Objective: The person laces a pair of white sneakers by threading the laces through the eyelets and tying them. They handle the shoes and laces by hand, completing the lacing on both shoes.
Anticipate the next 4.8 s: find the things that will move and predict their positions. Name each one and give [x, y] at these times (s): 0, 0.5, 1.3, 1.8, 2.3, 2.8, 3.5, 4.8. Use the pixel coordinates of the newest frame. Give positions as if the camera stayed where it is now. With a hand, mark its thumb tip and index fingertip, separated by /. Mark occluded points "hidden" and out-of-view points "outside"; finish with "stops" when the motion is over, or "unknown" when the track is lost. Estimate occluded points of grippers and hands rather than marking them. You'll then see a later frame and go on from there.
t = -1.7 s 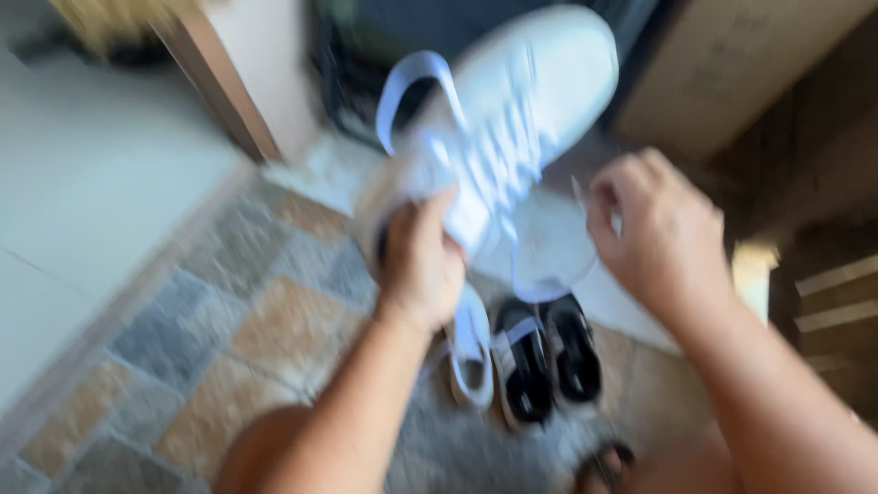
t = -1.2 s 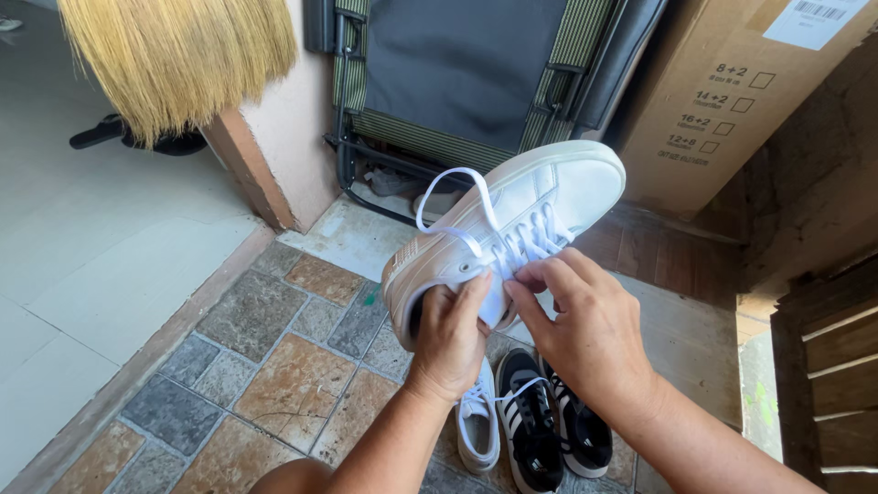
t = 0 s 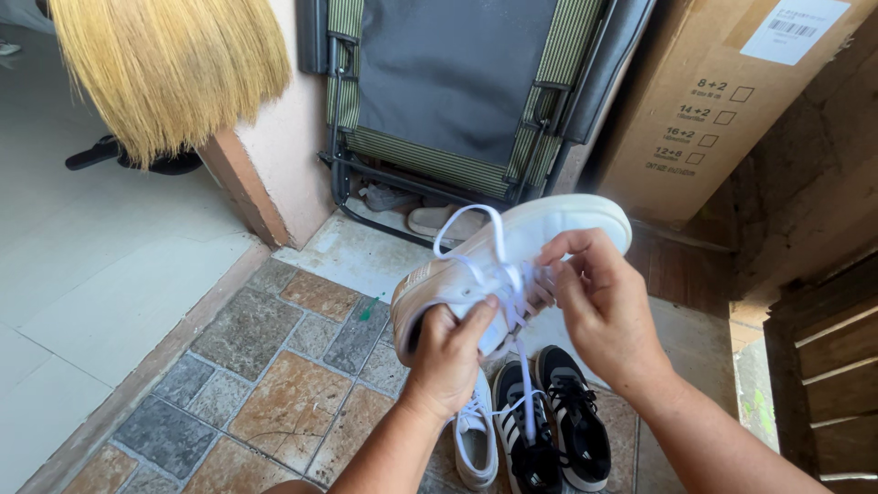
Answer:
white sneaker: [505, 268] [501, 260] [497, 275] [500, 276] [499, 292] [510, 287] [516, 273] [507, 268]
white shoelace: [519, 279] [502, 268] [519, 280] [499, 274] [514, 285] [496, 269] [491, 266] [498, 262]
left hand: [494, 301]/[508, 295] [478, 290]/[492, 276] [504, 322]/[513, 314] [486, 306]/[501, 290] [499, 324]/[509, 302] [494, 315]/[507, 289] [492, 308]/[505, 296] [475, 292]/[488, 280]
right hand: [556, 267]/[548, 257] [504, 314]/[516, 299] [541, 269]/[549, 266] [528, 329]/[495, 313] [548, 274]/[540, 265] [524, 312]/[506, 307] [509, 321]/[496, 306] [510, 315]/[507, 301]

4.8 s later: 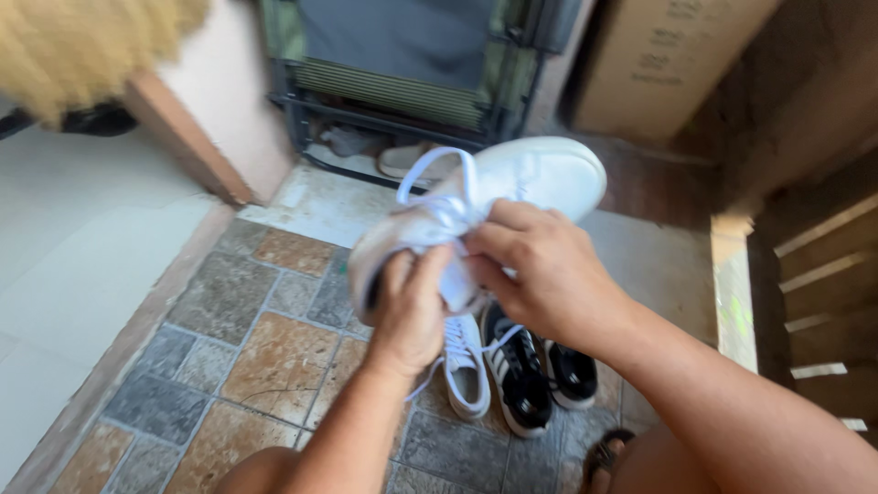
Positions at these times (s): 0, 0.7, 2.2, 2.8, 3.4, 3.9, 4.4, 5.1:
white sneaker: [473, 213] [468, 209] [465, 213] [464, 213] [445, 210] [448, 211] [459, 214] [466, 220]
white shoelace: [460, 209] [459, 216] [451, 215] [451, 222] [457, 216] [462, 206] [456, 213] [481, 221]
left hand: [439, 244]/[455, 227] [431, 237]/[443, 224] [428, 236]/[444, 219] [431, 237]/[446, 221] [400, 226]/[415, 210] [415, 232]/[429, 219] [428, 237]/[443, 227] [429, 241]/[443, 230]
right hand: [477, 268]/[473, 253] [453, 265]/[468, 256] [449, 269]/[468, 263] [457, 256]/[468, 252] [461, 299]/[468, 302] [436, 276]/[470, 260] [450, 256]/[460, 248] [463, 281]/[469, 280]

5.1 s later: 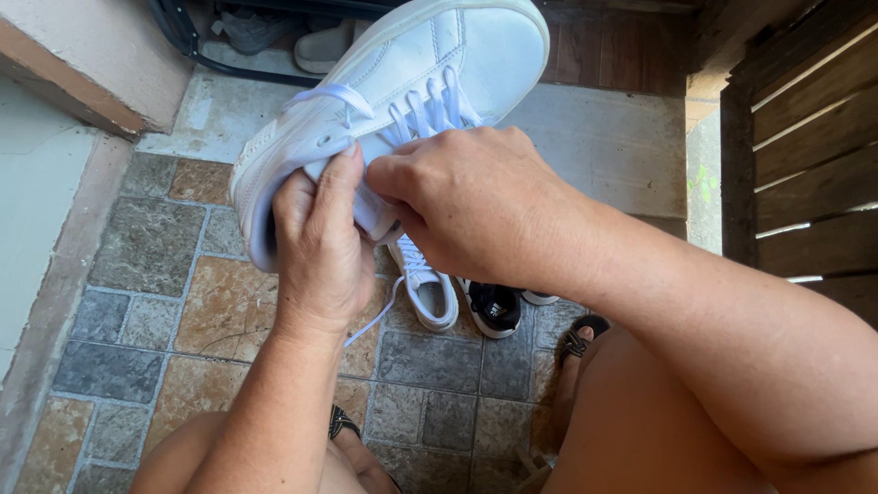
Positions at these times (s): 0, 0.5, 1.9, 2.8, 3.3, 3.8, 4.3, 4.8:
white sneaker: [391, 117] [390, 103] [422, 130] [406, 152] [410, 149] [411, 176] [404, 183] [403, 189]
white shoelace: [409, 117] [375, 103] [436, 141] [403, 159] [397, 165] [422, 176] [397, 170] [414, 190]
left hand: [344, 153]/[363, 135] [337, 150]/[359, 128] [342, 156]/[370, 132] [355, 151]/[394, 150] [365, 160]/[390, 152] [377, 156]/[407, 173] [381, 161]/[408, 170] [392, 162]/[406, 182]
right hand: [395, 203]/[403, 199] [373, 164]/[393, 154] [501, 340]/[505, 316] [456, 199]/[407, 195] [435, 200]/[406, 178] [436, 139]/[428, 129] [439, 219]/[392, 203] [437, 155]/[422, 146]

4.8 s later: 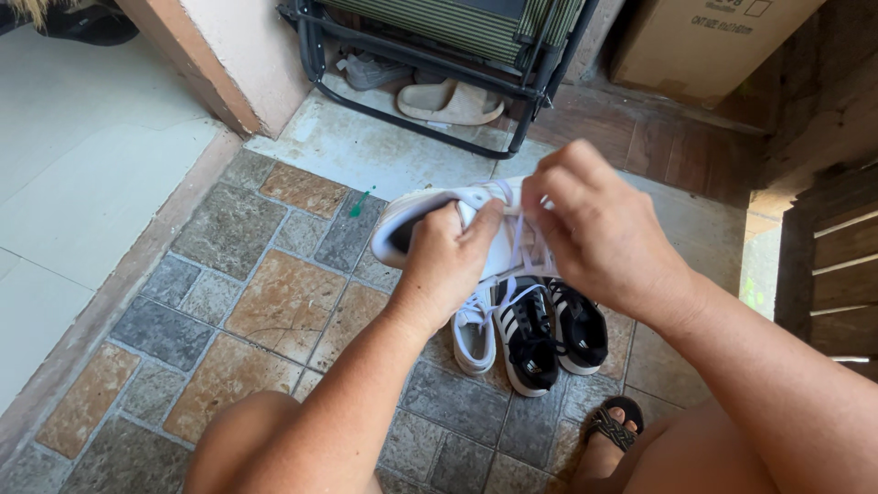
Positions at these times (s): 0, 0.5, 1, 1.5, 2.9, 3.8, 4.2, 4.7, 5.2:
white sneaker: [501, 231] [487, 246] [506, 245] [526, 260] [527, 265] [502, 232] [501, 263] [488, 303] [492, 316]
white shoelace: [521, 233] [521, 226] [537, 241] [550, 254] [546, 260] [499, 200] [501, 237] [507, 273] [522, 299]
left hand: [500, 206]/[502, 225] [489, 208]/[501, 230] [499, 210]/[509, 226] [513, 221]/[519, 243] [517, 224]/[513, 249] [489, 202]/[502, 213] [500, 269]/[509, 255] [497, 315]/[492, 300] [491, 320]/[484, 308]
right hand: [547, 208]/[539, 198] [528, 267]/[496, 248] [559, 192]/[541, 183] [541, 215]/[521, 200] [545, 179]/[544, 166] [529, 252]/[496, 222] [514, 279]/[497, 262] [519, 318]/[504, 303] [527, 301]/[514, 293]

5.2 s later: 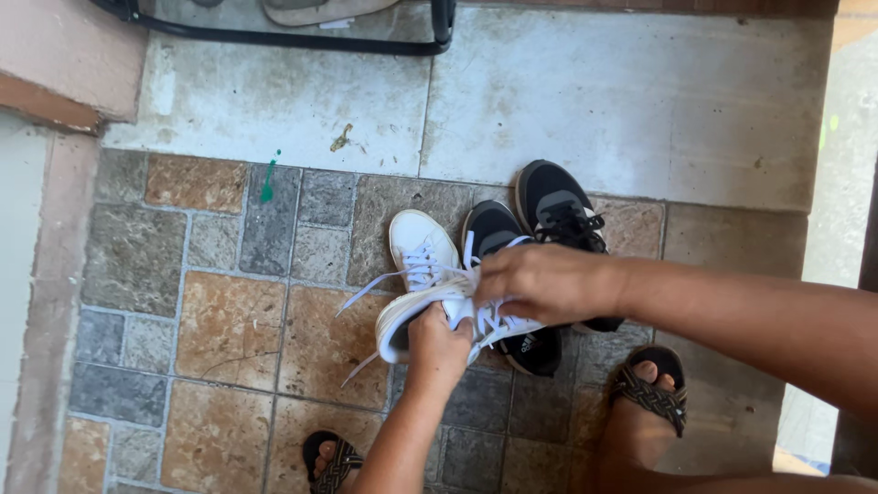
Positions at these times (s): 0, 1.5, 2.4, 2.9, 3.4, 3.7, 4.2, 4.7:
white shoelace: [491, 313] [467, 280] [487, 312] [485, 315] [489, 312] [487, 312] [485, 322] [481, 319]
left hand: [468, 317]/[458, 300] [469, 331]/[469, 308] [491, 331]/[480, 306] [488, 335]/[481, 309] [488, 335]/[482, 310] [488, 332]/[483, 314] [485, 337]/[480, 311] [483, 336]/[480, 307]
right hand: [499, 314]/[479, 305] [474, 326]/[461, 312] [492, 309]/[483, 303] [492, 313]/[490, 307] [487, 307]/[479, 307] [487, 306]/[478, 305] [489, 315]/[481, 306] [487, 317]/[479, 304]

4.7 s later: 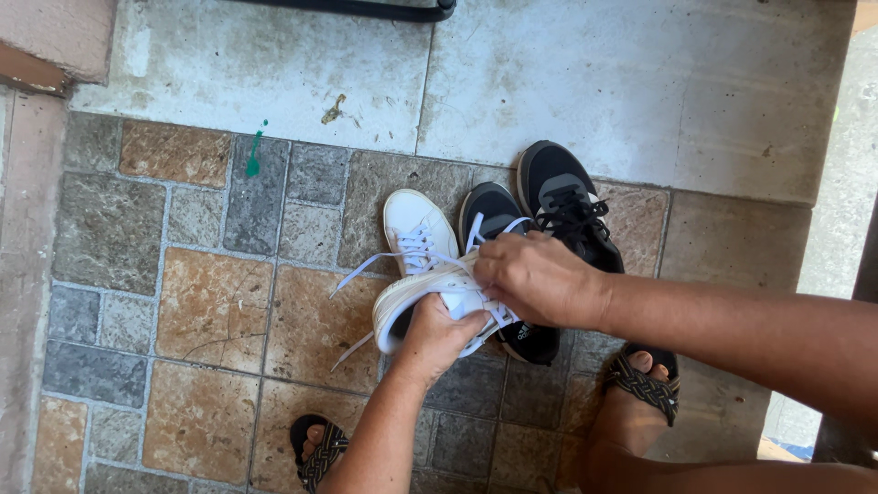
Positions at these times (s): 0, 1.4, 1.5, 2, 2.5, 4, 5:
white shoelace: [488, 299] [496, 288] [493, 290] [501, 293] [490, 280] stops
left hand: [489, 314]/[486, 283] [478, 307]/[478, 278] [478, 305]/[478, 277] [478, 303]/[479, 281] [478, 299]/[481, 280] [481, 293]/[480, 277] [483, 284]/[479, 276]
right hand: [495, 297]/[488, 282] [500, 422]/[499, 413] [505, 473]/[501, 463] [488, 340]/[471, 337] [502, 357]/[476, 360] [490, 265]/[496, 271] [495, 306]/[503, 312]

